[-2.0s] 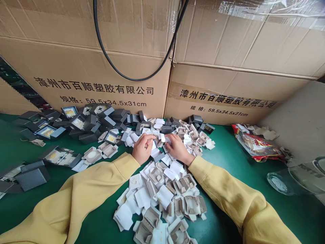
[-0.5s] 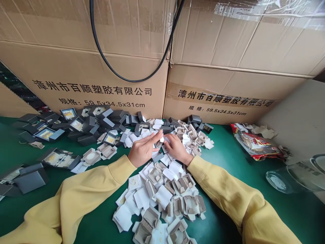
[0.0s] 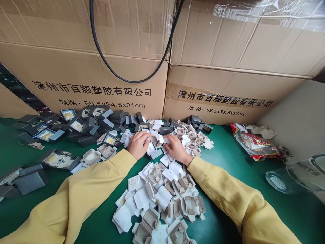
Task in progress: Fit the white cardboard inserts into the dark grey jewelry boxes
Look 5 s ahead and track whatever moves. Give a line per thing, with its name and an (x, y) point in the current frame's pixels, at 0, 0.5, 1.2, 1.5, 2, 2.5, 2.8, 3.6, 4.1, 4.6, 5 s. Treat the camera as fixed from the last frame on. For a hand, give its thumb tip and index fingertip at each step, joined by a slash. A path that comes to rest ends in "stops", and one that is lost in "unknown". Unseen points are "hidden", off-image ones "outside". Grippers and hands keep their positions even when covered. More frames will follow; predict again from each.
white cardboard insert: (162, 139) (170, 136) (153, 148) (154, 144) (154, 143) (159, 139) (158, 139) (157, 144) (156, 145) (153, 145) (153, 146)
left hand: (149, 139)/(152, 134) (152, 143)/(154, 138) (154, 142)/(151, 135) (154, 141)/(153, 139) (151, 139)/(149, 137) (157, 144)/(154, 140) (157, 145)/(153, 140) (155, 146)/(152, 139) (154, 142)/(152, 139) (150, 139)/(150, 138) (153, 141)/(151, 139)
right hand: (165, 144)/(163, 137) (170, 137)/(170, 132) (160, 155)/(155, 147) (163, 149)/(158, 143) (162, 151)/(154, 141) (162, 148)/(160, 133) (161, 149)/(157, 140) (159, 152)/(156, 143) (160, 153)/(158, 147) (159, 154)/(156, 151) (158, 156)/(156, 154)

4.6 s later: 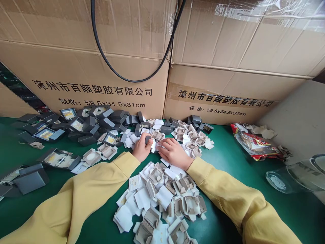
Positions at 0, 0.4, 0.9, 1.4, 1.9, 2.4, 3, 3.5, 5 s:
dark grey jewelry box: (148, 140) (149, 140) (152, 145) (153, 144) (154, 144) (152, 145) (153, 145) stops
left hand: (151, 139)/(151, 138) (154, 140)/(152, 139) (160, 148)/(157, 143) (161, 148)/(157, 141) (160, 147)/(158, 141) (160, 149)/(155, 141) (159, 151)/(156, 142) stops
right hand: (160, 153)/(157, 151) (159, 155)/(156, 153) (160, 151)/(160, 148) (159, 153)/(156, 144) (160, 153)/(159, 151) (158, 155)/(157, 146) (159, 154)/(157, 150) (160, 155)/(159, 155) (159, 154)/(160, 156)

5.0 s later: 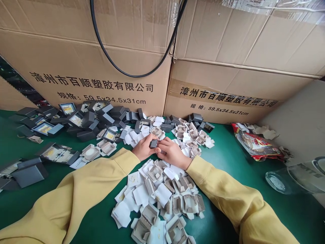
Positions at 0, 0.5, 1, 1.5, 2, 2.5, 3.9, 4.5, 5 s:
dark grey jewelry box: (154, 144) (153, 143) (153, 146) (159, 140) (159, 140) (162, 137) (166, 136) stops
left hand: (161, 150)/(157, 140) (159, 146)/(157, 139) (157, 146)/(162, 143) (161, 144)/(160, 139) (161, 144)/(158, 140) (163, 142)/(157, 141) (161, 146)/(158, 136) (160, 145)/(156, 137) (162, 148)/(159, 138)
right hand: (158, 151)/(159, 154) (157, 155)/(158, 156) (161, 144)/(161, 144) (165, 140)/(164, 142) (164, 141)/(163, 141) (164, 140)/(162, 138) (164, 142)/(167, 137) (163, 144)/(160, 143) (163, 144)/(164, 140)

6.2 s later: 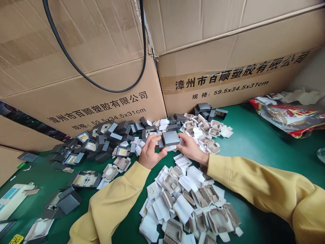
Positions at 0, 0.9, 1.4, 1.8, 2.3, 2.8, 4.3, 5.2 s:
dark grey jewelry box: (170, 139) (109, 126) stops
dark grey jewelry box: hidden hidden hidden hidden hidden (129, 138) (174, 144) (164, 144)
left hand: (165, 147)/(161, 138) (114, 127)/(106, 124) (111, 127)/(102, 121) (124, 127)/(120, 118) (134, 136)/(135, 130) (133, 149)/(134, 144) (161, 142)/(162, 140) (157, 139)/(165, 139)
right hand: (176, 144)/(174, 139) (175, 146)/(171, 149) (175, 147)/(171, 150) (175, 147)/(171, 150) (175, 147)/(171, 150) (175, 147)/(171, 150) (175, 146)/(172, 143) (173, 147)/(170, 144)

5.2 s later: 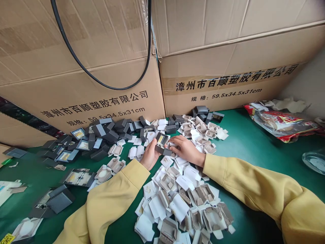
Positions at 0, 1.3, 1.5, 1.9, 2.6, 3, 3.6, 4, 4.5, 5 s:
dark grey jewelry box: (162, 144) (155, 144) (159, 143) (165, 147) (167, 150) (166, 149) (165, 147) (164, 145) (168, 147) (168, 148)
left hand: (156, 139)/(163, 139) (153, 138)/(161, 137) (153, 137)/(163, 138) (159, 141)/(164, 138) (162, 145)/(167, 141) (159, 142)/(165, 139) (164, 153)/(164, 135) (166, 153)/(164, 133) (169, 154)/(170, 139) (170, 155)/(171, 141)
right hand: (171, 147)/(168, 144) (171, 148)/(169, 149) (173, 143)/(172, 145) (171, 151)/(170, 152) (169, 157)/(167, 159) (171, 155)/(164, 156) (171, 154)/(165, 153) (169, 151)/(165, 147) (170, 150)/(175, 154) (172, 150)/(175, 153)

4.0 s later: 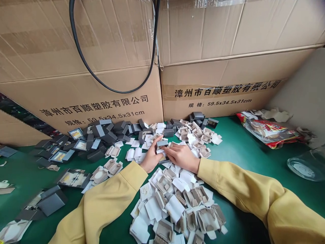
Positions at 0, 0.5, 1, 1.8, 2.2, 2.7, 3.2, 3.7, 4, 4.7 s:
dark grey jewelry box: (162, 147) (166, 149) (166, 150) (160, 145) (161, 145) (155, 144) stops
left hand: (164, 155)/(163, 136) (167, 156)/(169, 142) (168, 157)/(170, 144) (164, 152)/(165, 141) (165, 152)/(165, 141) (161, 147)/(160, 138) stops
right hand: (168, 153)/(163, 149) (169, 152)/(173, 156) (170, 152)/(173, 156) (166, 158)/(161, 150) (164, 162)/(160, 151) (167, 154)/(166, 147) (168, 149)/(166, 147) (177, 140)/(174, 136) (183, 139)/(180, 136) (175, 181)/(171, 167)

